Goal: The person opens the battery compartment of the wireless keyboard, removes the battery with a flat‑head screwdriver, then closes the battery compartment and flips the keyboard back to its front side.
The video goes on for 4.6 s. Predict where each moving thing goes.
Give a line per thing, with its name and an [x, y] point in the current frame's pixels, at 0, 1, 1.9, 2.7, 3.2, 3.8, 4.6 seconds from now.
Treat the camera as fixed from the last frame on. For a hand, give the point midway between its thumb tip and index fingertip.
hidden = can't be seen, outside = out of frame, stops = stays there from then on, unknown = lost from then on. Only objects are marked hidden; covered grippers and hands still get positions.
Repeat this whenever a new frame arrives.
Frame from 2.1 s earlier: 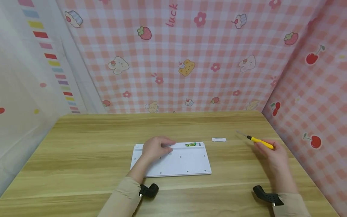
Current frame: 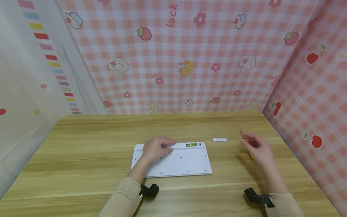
green battery: [191, 145] [191, 145] [191, 145] [194, 140] [190, 136] stops
right hand: [238, 136] [193, 140] [191, 143] [195, 138] [190, 133] [189, 135] [196, 132]

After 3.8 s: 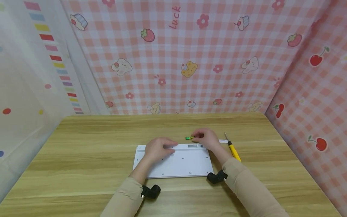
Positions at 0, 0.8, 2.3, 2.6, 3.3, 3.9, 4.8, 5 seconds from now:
white battery cover: [223, 141] hidden [220, 141] [220, 141] [220, 142] [220, 142] [200, 144] [197, 145]
right hand: [191, 136] [198, 134] [217, 139] [216, 139] [216, 139] [216, 139] [197, 140] [195, 141]

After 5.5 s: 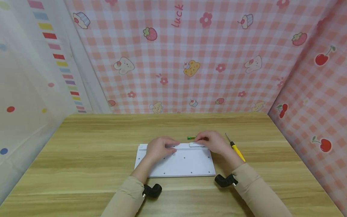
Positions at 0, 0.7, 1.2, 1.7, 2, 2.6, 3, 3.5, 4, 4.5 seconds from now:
left hand: [177, 145] [177, 145] [177, 145] [177, 145] [177, 145] [177, 145] [178, 145] [193, 154] [205, 158] [207, 157]
right hand: [194, 141] [194, 141] [194, 145] [194, 145] [194, 146] [198, 146] [203, 144] [204, 144] [205, 144] [208, 145]

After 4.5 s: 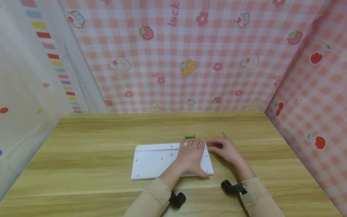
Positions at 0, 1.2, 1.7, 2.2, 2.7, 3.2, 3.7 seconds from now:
white wireless keyboard: [172, 160] [177, 138] [170, 137] [171, 135] [177, 133] stops
left hand: [205, 156] [196, 123] [190, 115] [184, 111] [177, 107] [171, 107] [155, 114]
right hand: [205, 144] [204, 144] [200, 145] [196, 147] [194, 147] [195, 148] [202, 144]

